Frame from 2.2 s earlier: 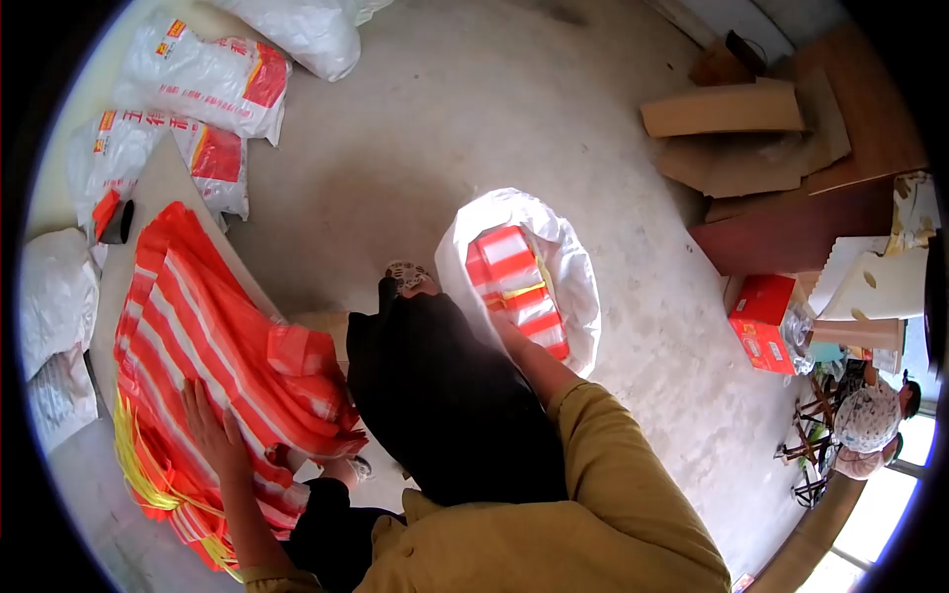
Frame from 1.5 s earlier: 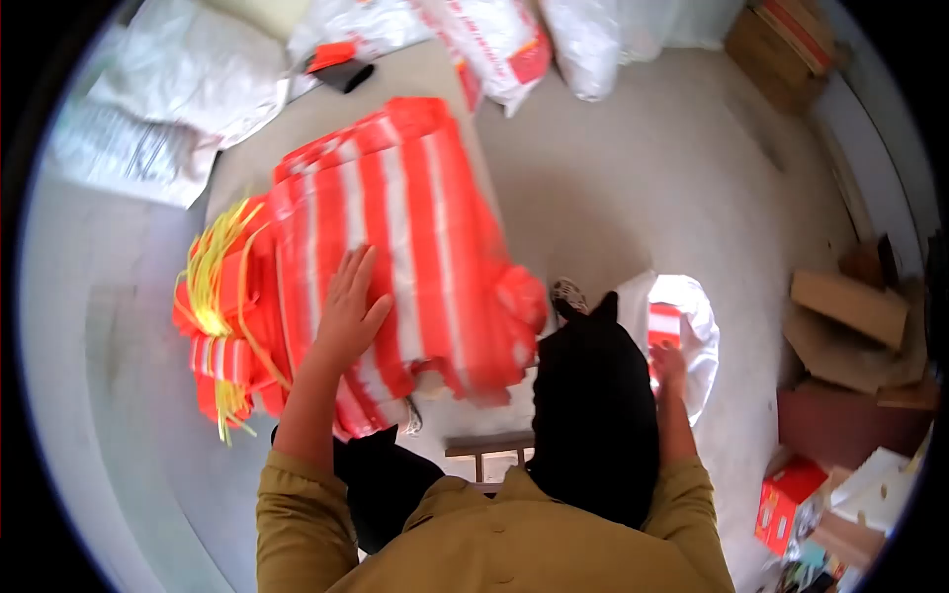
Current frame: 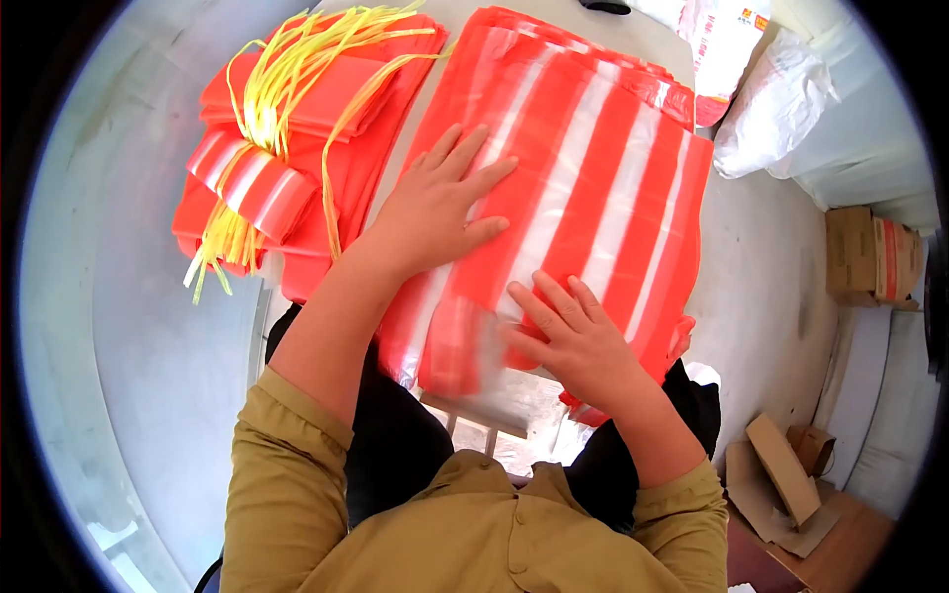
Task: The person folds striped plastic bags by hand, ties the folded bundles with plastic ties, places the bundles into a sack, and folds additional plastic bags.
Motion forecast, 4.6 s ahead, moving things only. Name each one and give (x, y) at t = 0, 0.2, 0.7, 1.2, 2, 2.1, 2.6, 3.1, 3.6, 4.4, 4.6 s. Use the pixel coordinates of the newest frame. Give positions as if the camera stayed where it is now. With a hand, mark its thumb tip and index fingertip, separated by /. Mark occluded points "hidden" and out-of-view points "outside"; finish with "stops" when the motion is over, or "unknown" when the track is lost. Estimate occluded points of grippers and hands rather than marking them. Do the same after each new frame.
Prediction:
red and white striped plastic bag: (560, 208) (558, 211) (563, 196) (561, 188) (561, 186) (559, 187) (560, 189) (565, 183) (563, 201) (550, 204) (550, 208)
left hand: (498, 220)/(510, 161) (492, 216)/(499, 162) (478, 205)/(492, 204) (420, 179)/(441, 179) (459, 201)/(444, 167) (457, 230)/(440, 174) (458, 274)/(474, 202) (447, 248)/(475, 202) (440, 309)/(454, 203) (405, 357)/(425, 336) (396, 379)/(418, 358)
right hand: (546, 347)/(513, 326) (541, 345)/(516, 318) (576, 299)/(560, 283) (592, 292)/(571, 278) (616, 286)/(593, 276) (607, 295)/(586, 280) (599, 302)/(582, 284) (606, 304)/(581, 293) (582, 319)/(568, 300) (533, 354)/(521, 343) (537, 356)/(523, 344)

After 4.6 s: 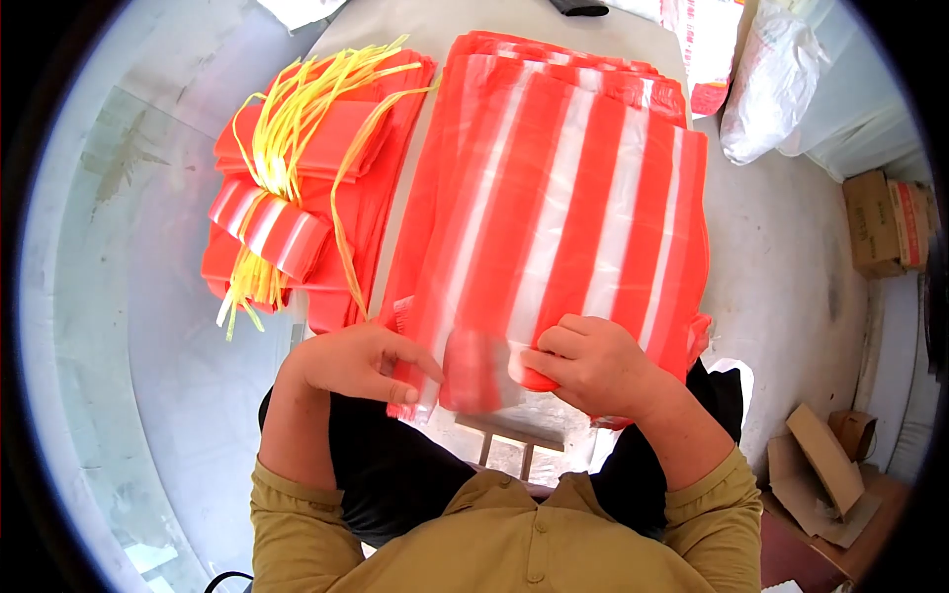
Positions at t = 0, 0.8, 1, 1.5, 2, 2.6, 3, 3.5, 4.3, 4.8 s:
red and white striped plastic bag: (555, 222) (571, 230) (572, 226) (575, 221) (572, 215) (568, 208) (574, 209) (591, 237) (592, 239) (583, 242)
left hand: (413, 399)/(434, 379) (462, 333)/(470, 340) (509, 301)/(497, 322) (542, 287)/(538, 294) (537, 308)/(554, 295) (526, 333)/(525, 317) (528, 317)/(530, 308) (537, 314)/(535, 303) (539, 317)/(532, 308) (532, 321)/(532, 311)
right hand: (548, 369)/(531, 358) (549, 376)/(538, 365) (545, 378)/(549, 372) (555, 382)/(557, 379) (557, 354)/(560, 345) (559, 332)/(557, 321) (574, 323)/(574, 315) (695, 371)/(695, 340) (620, 434)/(647, 391) (637, 413)/(638, 394)

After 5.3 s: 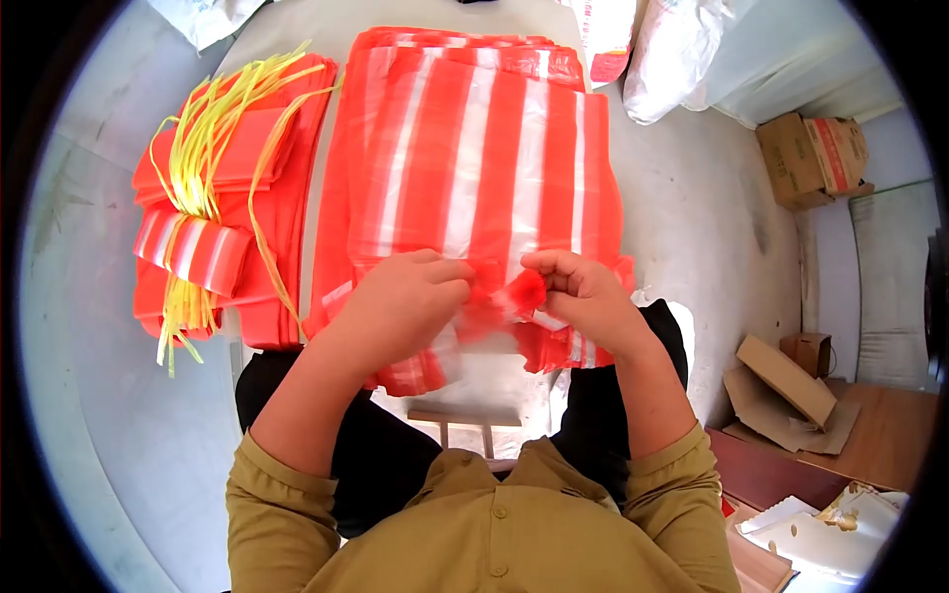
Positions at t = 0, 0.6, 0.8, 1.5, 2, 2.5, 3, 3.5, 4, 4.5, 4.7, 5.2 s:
red and white striped plastic bag: (489, 185) (479, 171) (480, 171) (481, 171) (482, 170) (485, 171) (487, 173) (487, 176) (477, 167) (481, 166) (481, 176) (472, 193)
left hand: (451, 306)/(454, 296) (452, 309)/(453, 298) (452, 311)/(452, 299) (449, 326)/(450, 318) (457, 321)/(458, 308) (469, 300)/(467, 289) (466, 275)/(460, 270) (456, 304)/(476, 274) (441, 293)/(466, 266) (410, 279)/(428, 254) (384, 278)/(397, 257) (377, 248)/(364, 250)
right hand: (544, 292)/(520, 266) (527, 293)/(512, 256) (521, 283)/(509, 250) (504, 270)/(490, 228) (484, 282)/(481, 229) (488, 279)/(480, 233) (504, 317)/(491, 298) (511, 312)/(491, 288) (517, 315)/(493, 273) (522, 304)/(504, 263) (530, 303)/(508, 278) (528, 239)/(533, 247)

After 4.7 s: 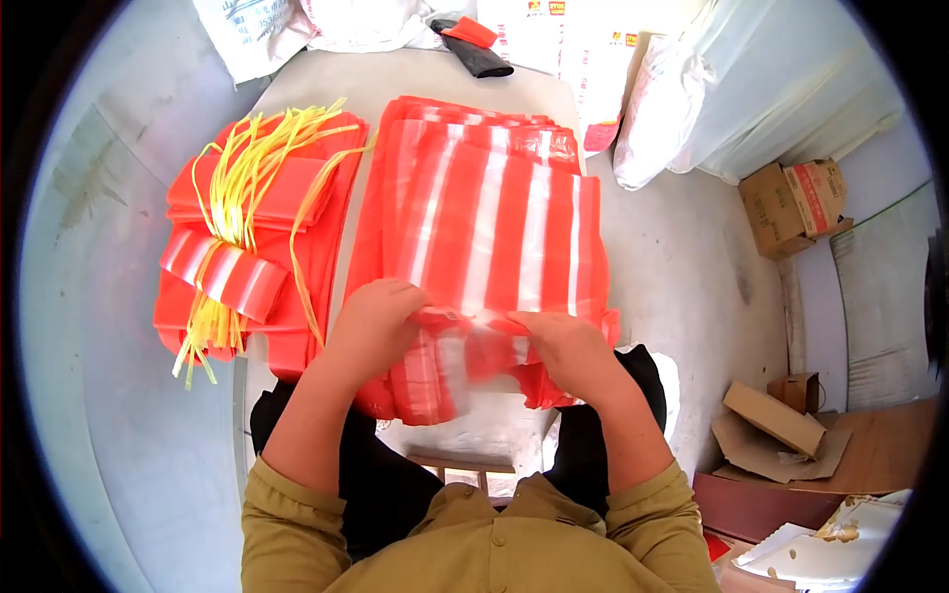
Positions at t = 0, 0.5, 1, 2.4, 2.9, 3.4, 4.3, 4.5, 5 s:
red and white striped plastic bag: (497, 240) (487, 254) (496, 260) stops
left hand: (413, 318)/(425, 301) (409, 293)/(395, 294) (407, 283)/(390, 292) (386, 315)/(401, 281) (385, 311)/(394, 295) (392, 269)/(383, 273) (397, 258)/(383, 253) (441, 285)/(439, 260) (424, 302)/(440, 253)
right hand: (533, 343)/(515, 322) (530, 293)/(534, 300) (581, 317)/(585, 282) (579, 341)/(578, 305) (600, 333)/(593, 310) (589, 271)/(588, 260) (584, 270)/(588, 262) (549, 303)/(551, 272) (565, 310)/(552, 262)

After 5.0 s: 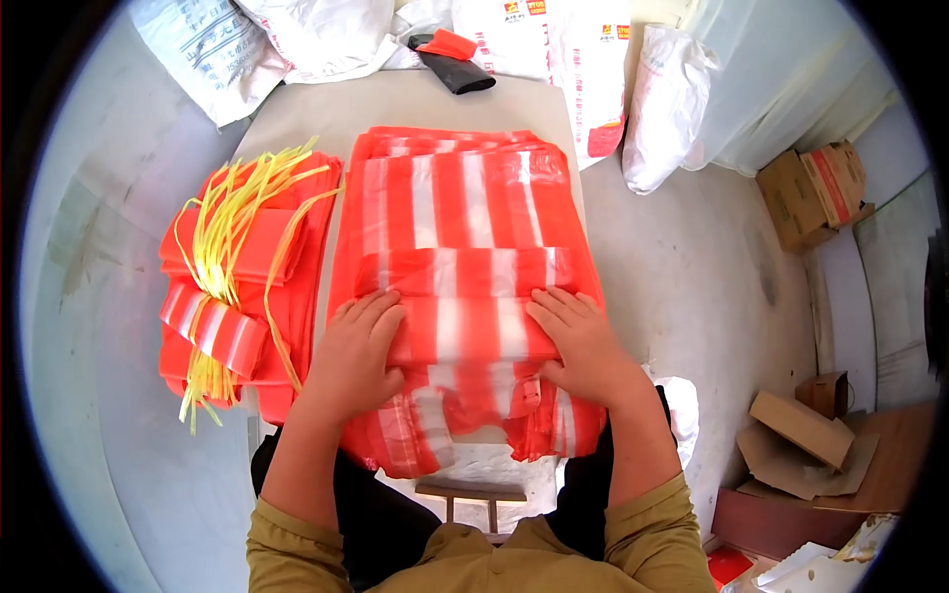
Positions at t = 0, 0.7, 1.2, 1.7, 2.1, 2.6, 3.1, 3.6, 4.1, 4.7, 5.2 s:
red and white striped plastic bag: (466, 314) (471, 317) (478, 318) (472, 314) (469, 314) (468, 310) (473, 301) (501, 319) (503, 314) (498, 300) (490, 295)
left hand: (392, 362)/(402, 311) (365, 358)/(380, 330) (369, 338)/(362, 323) (357, 306)/(349, 290) (358, 306)/(355, 281) (450, 352)/(459, 298) (405, 329)/(419, 294) (484, 375)/(465, 305) (493, 382)/(485, 304) (491, 383)/(490, 311) (502, 390)/(518, 327)
right hand: (548, 359)/(531, 308) (580, 343)/(561, 319) (586, 294)/(584, 291) (576, 292)/(585, 260) (575, 282)/(576, 263) (492, 344)/(479, 296) (567, 310)/(558, 274) (543, 282)/(566, 242) (532, 294)/(542, 254) (510, 308)/(513, 264) (512, 299)/(511, 259)

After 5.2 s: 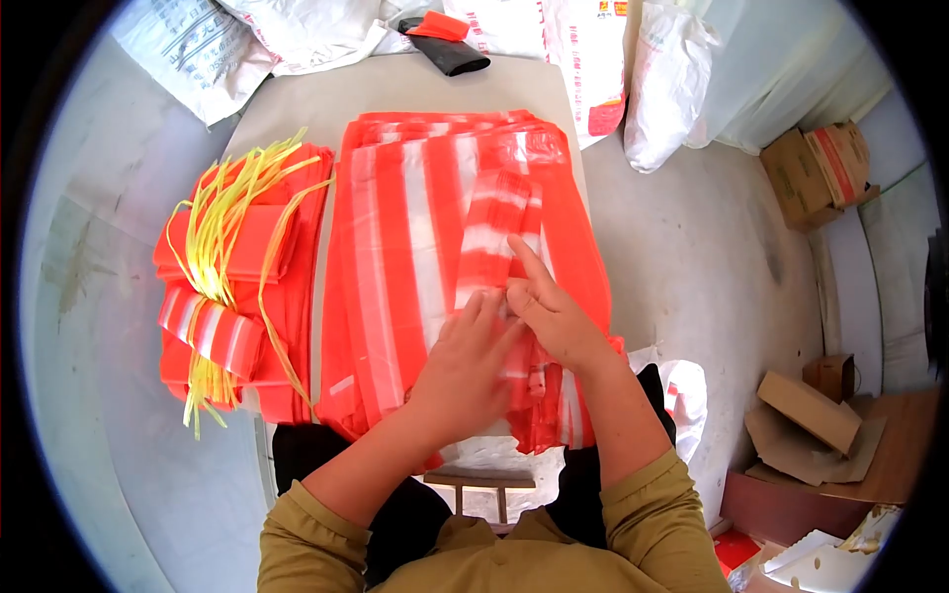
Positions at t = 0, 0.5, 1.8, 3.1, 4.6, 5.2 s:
red and white striped plastic bag: (489, 285) (486, 281) (496, 292) (539, 319) (495, 310) (503, 305)
yellow plastic tie: (264, 271) (264, 271) (264, 271) (408, 282) (448, 282) (549, 299)
left hand: (505, 384)/(521, 318) (496, 389)/(515, 337) (517, 445)/(540, 388) (421, 309)/(454, 324) (479, 343)/(478, 290) (474, 337)/(468, 267)
right hand: (512, 289)/(510, 246) (499, 243)/(493, 222) (489, 298)/(526, 220) (539, 264)/(544, 231) (558, 301)/(546, 270) (592, 317)/(591, 317)

